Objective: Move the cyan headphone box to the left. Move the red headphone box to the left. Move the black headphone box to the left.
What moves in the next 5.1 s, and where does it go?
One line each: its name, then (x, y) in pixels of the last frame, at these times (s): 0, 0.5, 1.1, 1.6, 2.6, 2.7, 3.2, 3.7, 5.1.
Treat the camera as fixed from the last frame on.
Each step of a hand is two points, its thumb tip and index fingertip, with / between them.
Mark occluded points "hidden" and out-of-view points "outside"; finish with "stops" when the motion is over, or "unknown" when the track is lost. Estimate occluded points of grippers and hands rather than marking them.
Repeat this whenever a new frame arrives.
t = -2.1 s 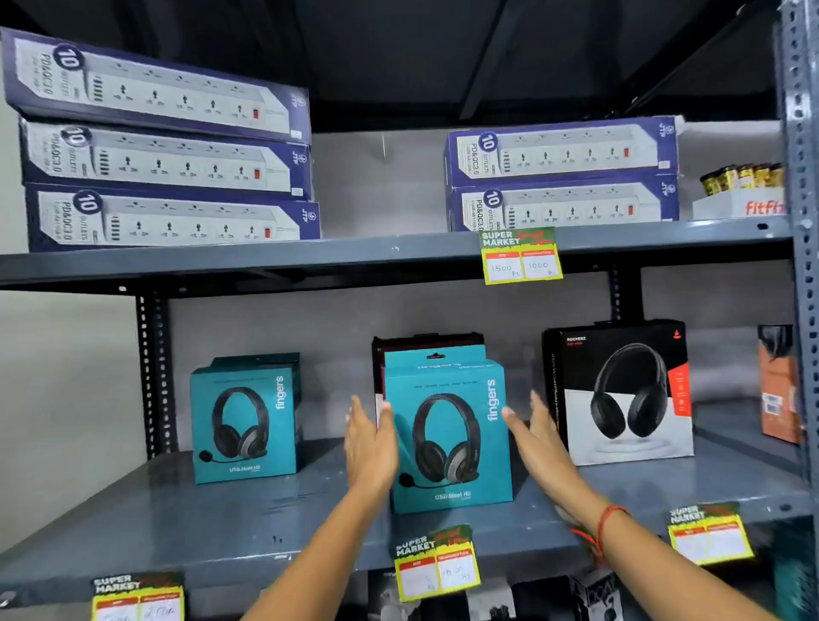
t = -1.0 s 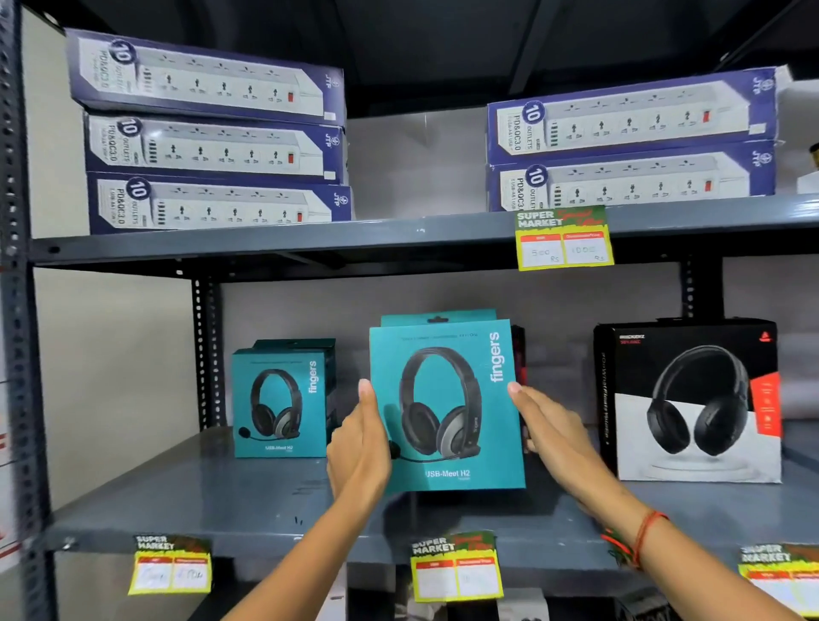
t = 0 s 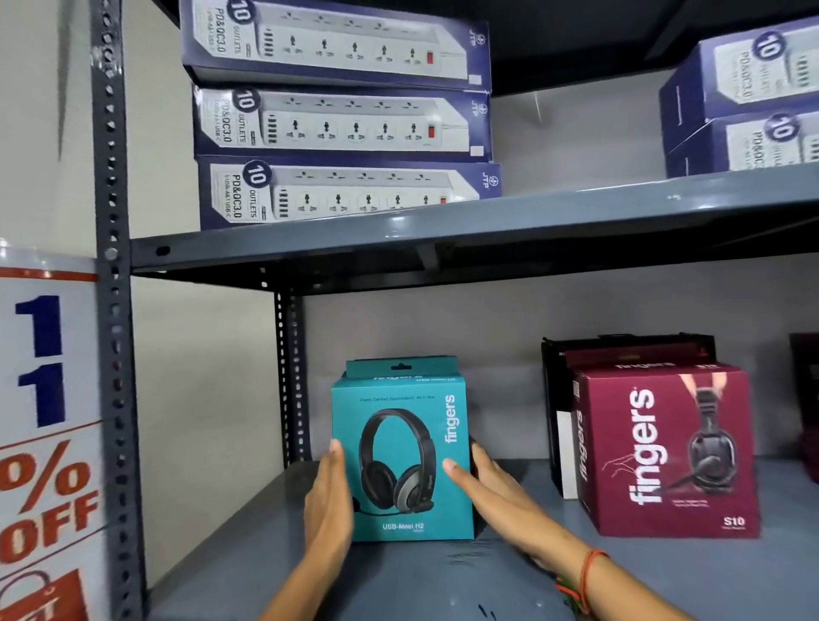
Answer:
cyan Fingers headphone box: (403, 457) (356, 454) stops
red Fingers S10 headphone box: (665, 448) (665, 448) (676, 449) (696, 440) (471, 489) stops
black and white Rockerz headphone box: outside outside outside outside outside outside outside outside (704, 432)
left hand: (329, 443)/(331, 444) (541, 360)/(513, 331) (597, 424)/(587, 428) (568, 399)/(562, 424) (450, 418)/(378, 373) (548, 383)/(471, 327) outside outside (579, 405)/(573, 416)
right hand: (444, 456)/(453, 426) (638, 356)/(668, 318) (769, 424)/(724, 415) (798, 387)/(760, 392) (606, 429)/(599, 396) (677, 397)/(670, 363) outside outside outside/(746, 395)

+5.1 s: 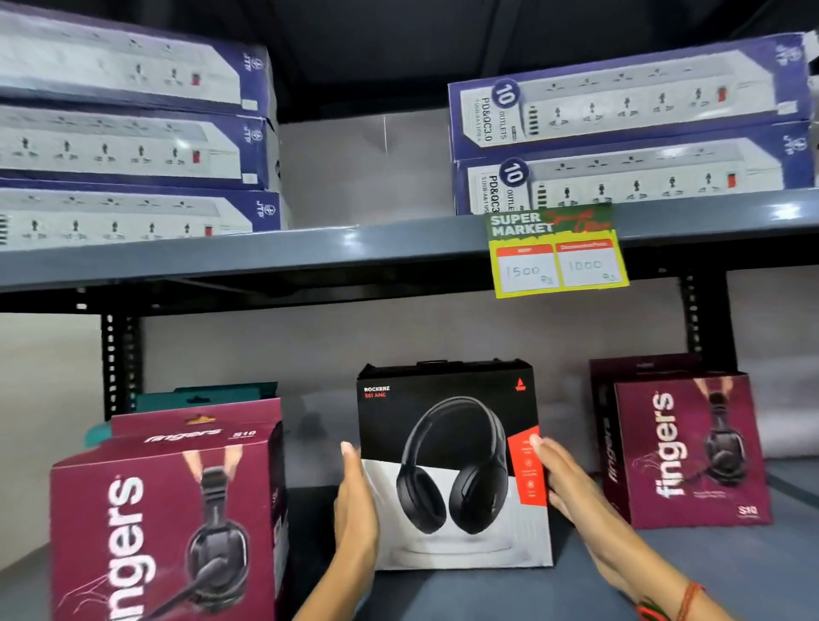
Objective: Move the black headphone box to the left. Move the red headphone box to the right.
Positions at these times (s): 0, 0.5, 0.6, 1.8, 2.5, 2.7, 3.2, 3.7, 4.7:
red Fingers S10 headphone box: (166, 531) (166, 531) (166, 531) (331, 512) (717, 476) (754, 482) (723, 474) (705, 478) (719, 477)
left hand: (347, 442)/(372, 447) (357, 408)/(335, 380) (329, 386)/(301, 342) (156, 479)/(260, 500) (644, 447)/(619, 444) (690, 451)/(656, 450) (745, 515)/(653, 449) (740, 541)/(654, 471) (540, 434)/(443, 358)
right hand: (536, 441)/(521, 424) (524, 412)/(551, 371) (494, 399)/(520, 348) (407, 449)/(399, 440) outside/(790, 418) outside/(808, 425) (789, 478)/(767, 436) (781, 514)/(735, 472) (684, 420)/(746, 334)

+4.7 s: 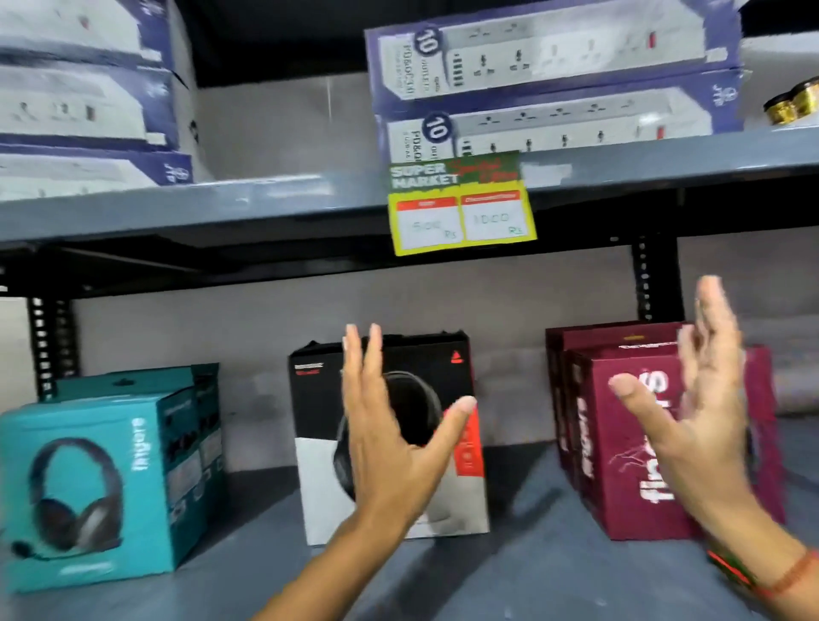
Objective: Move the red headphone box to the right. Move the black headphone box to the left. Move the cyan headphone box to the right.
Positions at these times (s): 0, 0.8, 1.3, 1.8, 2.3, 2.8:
cyan Fingers headphone box: (96, 487) (96, 487) (96, 487) (96, 487) (96, 487) (178, 481)
black and white Rockerz headphone box: (390, 438) (403, 443) (397, 441) (401, 443) (422, 443) (422, 443)
left hand: (457, 400)/(358, 326) (344, 501)/(336, 444) (345, 502)/(341, 461) (309, 482)/(284, 423) (51, 484)/outside (38, 540)/(97, 484)
right hand: (594, 378)/(664, 290) (428, 448)/(437, 427) (417, 451)/(425, 428) (416, 444)/(479, 372) (69, 517)/(183, 381) (95, 501)/(149, 455)

